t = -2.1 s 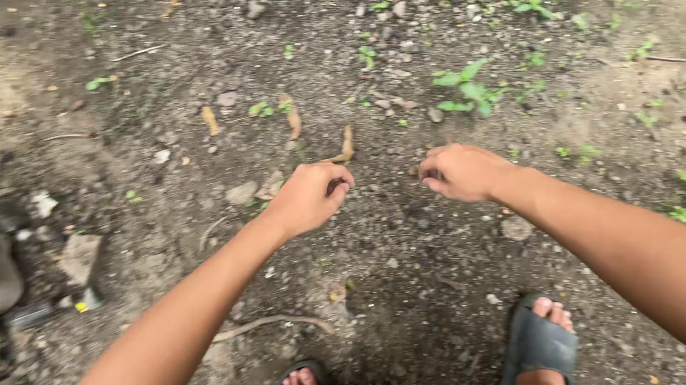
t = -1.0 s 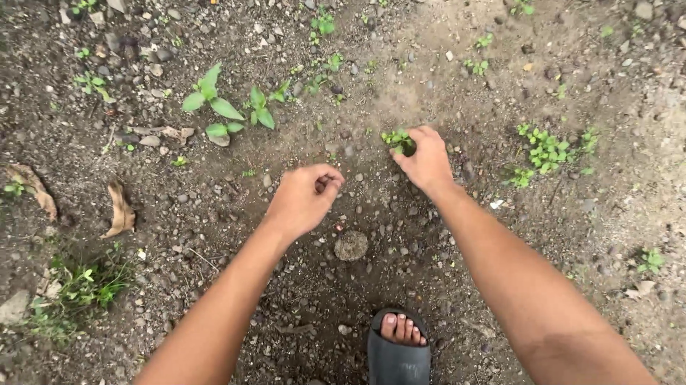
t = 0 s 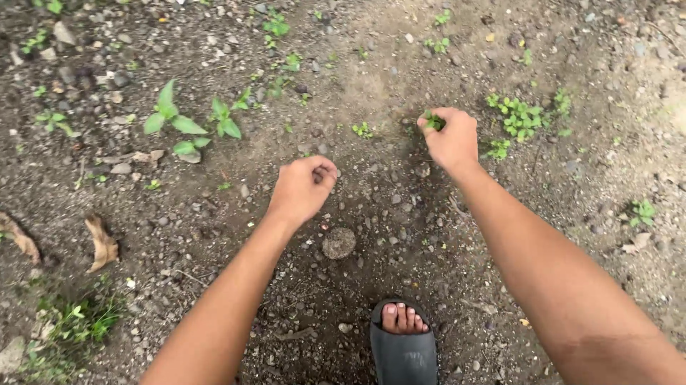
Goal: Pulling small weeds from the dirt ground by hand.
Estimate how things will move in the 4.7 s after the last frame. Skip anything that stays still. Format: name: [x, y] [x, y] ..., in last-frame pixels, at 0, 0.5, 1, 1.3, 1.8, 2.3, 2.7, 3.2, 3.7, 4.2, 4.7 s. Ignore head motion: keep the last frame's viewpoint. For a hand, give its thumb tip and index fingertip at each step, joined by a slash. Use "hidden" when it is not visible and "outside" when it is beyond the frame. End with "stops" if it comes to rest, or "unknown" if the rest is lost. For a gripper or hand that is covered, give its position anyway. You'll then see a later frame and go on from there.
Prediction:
small leafy weed bunch: [434, 122] [463, 120] [438, 123] [433, 120] [425, 113] [391, 113] [352, 121] [355, 127] [352, 129] [346, 120] [337, 119]
left hand: [332, 175]/[335, 172] [370, 139]/[378, 122] [367, 136]/[375, 135] [358, 129]/[364, 124] [355, 137]/[358, 135] [305, 148]/[305, 144] [317, 153]/[307, 145] [296, 153]/[296, 148] [299, 163]/[305, 156] [290, 133]/[292, 125] [284, 138]/[292, 127]
right hand: [422, 121]/[426, 117] [442, 134]/[440, 130] [420, 137]/[419, 125] [428, 131]/[420, 126] [405, 126]/[406, 121] [376, 127]/[376, 123] [349, 132]/[350, 129] [352, 138]/[352, 134] [350, 140]/[350, 136] [355, 128]/[350, 124] [356, 129]/[343, 124]

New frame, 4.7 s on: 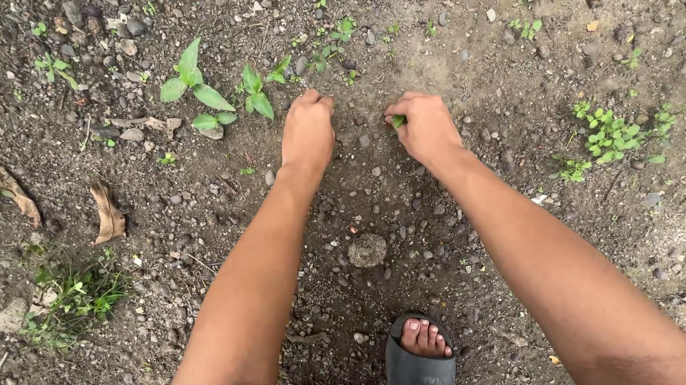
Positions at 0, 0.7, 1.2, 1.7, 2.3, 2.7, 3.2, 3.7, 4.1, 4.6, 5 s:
small leafy weed bunch: [398, 121] [382, 94] [373, 71] [362, 40] [353, 24] [364, 39] [373, 119] [329, 234] [181, 266] [188, 263] [151, 281]
small green weed sprigs: hidden [330, 106] [335, 98] [330, 95] [316, 100] [301, 113] [287, 186] [168, 355] [56, 349] hidden hidden
left hand: [317, 122]/[328, 110] [317, 113]/[327, 98] [332, 99]/[337, 87] [330, 95]/[333, 82] [316, 101]/[319, 89] [304, 114]/[307, 103] [302, 195]/[301, 180] [182, 365]/[194, 345] [68, 353]/[60, 337] [134, 346]/[104, 316] [90, 333]/[90, 322]
right hand: [401, 122]/[386, 114] [367, 89]/[365, 85] [362, 65]/[359, 60] [352, 39]/[350, 33] [365, 27]/[351, 23] [340, 46]/[348, 50] [337, 139]/[339, 133] [308, 276]/[314, 259] [162, 299]/[175, 290] [182, 286]/[191, 280] [151, 301]/[150, 277]

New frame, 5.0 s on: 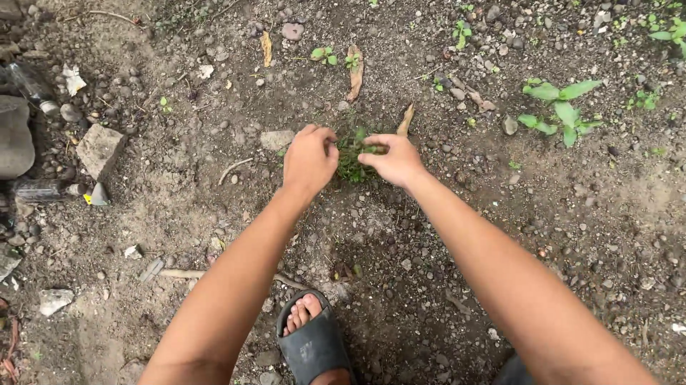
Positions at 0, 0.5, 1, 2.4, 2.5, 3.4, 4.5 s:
left hand: [329, 146]/[331, 141] [350, 163]/[356, 149] [390, 170]/[398, 140] [497, 124]/[513, 100] [485, 132]/[503, 111] [477, 115]/[487, 114] [496, 81]/[497, 83]
right hand: [360, 160]/[364, 148] [379, 159]/[381, 145] [475, 171]/[474, 159] [616, 136]/[613, 136] [614, 141]/[607, 142] [586, 156]/[581, 156] [577, 159]/[572, 163]

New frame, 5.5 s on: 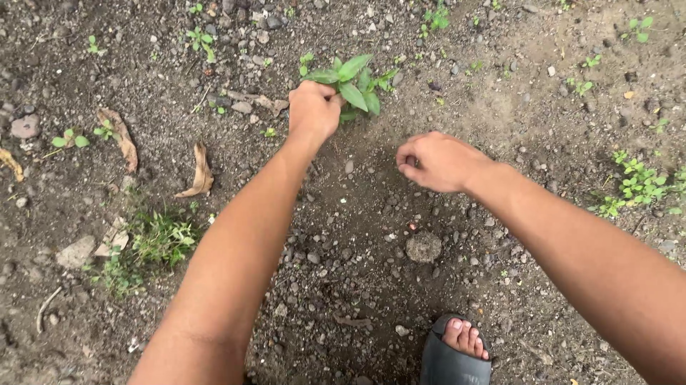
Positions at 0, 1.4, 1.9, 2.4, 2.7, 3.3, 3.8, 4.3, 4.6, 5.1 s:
large broad-leaf weed: [345, 80] [171, 260] [177, 266] [113, 280] stops
small narrow-leaf weed bunch: [385, 80] [385, 80] [385, 80] [385, 80] [385, 80] [385, 80] [370, 94] [360, 100] [334, 146] [331, 141]
left hand: [340, 97]/[340, 95] [148, 290]/[172, 256] [160, 272]/[169, 253] [265, 209]/[272, 203] [294, 189]/[303, 185] [324, 183]/[333, 182] [323, 187]/[324, 179] [299, 180]/[303, 181] [298, 175]/[303, 176] [293, 177]/[300, 177]
right hand: [405, 169]/[403, 168] [246, 236]/[243, 218] [259, 242]/[256, 227] [326, 208]/[322, 198] [370, 182]/[368, 174] [370, 119]/[370, 91] [378, 95]/[376, 91] [366, 100]/[367, 99] [347, 150]/[344, 139] [354, 130]/[354, 127]

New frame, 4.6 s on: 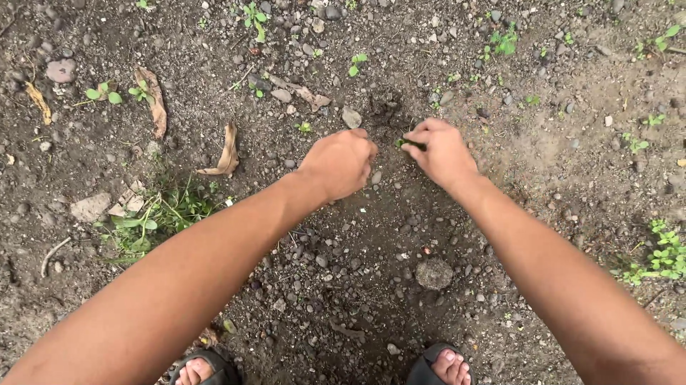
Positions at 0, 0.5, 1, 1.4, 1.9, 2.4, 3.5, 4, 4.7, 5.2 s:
small narrow-leaf weed bunch: [414, 144] [412, 138] [410, 132] [415, 110] [424, 75] [400, 72] [393, 69] [392, 75] [392, 88] [368, 85]
left hand: [360, 165]/[363, 167] [353, 165]/[357, 166] [354, 162]/[357, 161] [349, 163]/[351, 164] [348, 136]/[351, 139] [346, 130]/[352, 129] [333, 141]/[341, 143] [339, 149]/[348, 152] [326, 145]/[338, 148] [293, 158]/[306, 162]
right hand: [406, 149]/[406, 137] [418, 130]/[418, 127] [403, 144]/[408, 129] [421, 131]/[419, 128] [421, 86]/[421, 84] [391, 86]/[393, 83] [408, 84]/[402, 79] [401, 81]/[391, 76] [395, 98]/[393, 92] [373, 94]/[374, 86]

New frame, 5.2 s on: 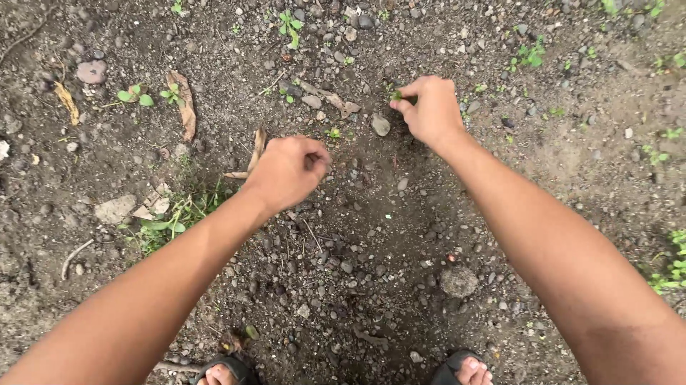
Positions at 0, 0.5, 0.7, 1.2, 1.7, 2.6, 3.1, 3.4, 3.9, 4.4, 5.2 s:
small narrow-leaf weed bunch: [396, 95] [434, 125] [435, 137] [283, 204] [241, 203] hidden hidden hidden hidden hidden hidden
left hand: [315, 165]/[328, 169] [314, 181]/[321, 175] [298, 188]/[303, 180] [194, 234]/[202, 222] [185, 242]/[197, 228] [267, 223]/[270, 217] [315, 151]/[318, 136] [323, 141]/[331, 134] [324, 143]/[334, 136] [367, 187]/[372, 182] [500, 270]/[508, 276]
right hand: [395, 104]/[396, 96] [423, 143]/[428, 138] [426, 155]/[435, 147] [282, 223]/[278, 212] [252, 222]/[234, 199] [370, 195]/[365, 179] [421, 200]/[419, 192] [419, 188]/[416, 181] [431, 179]/[429, 175] [468, 188]/[463, 181] [518, 261]/[514, 252]

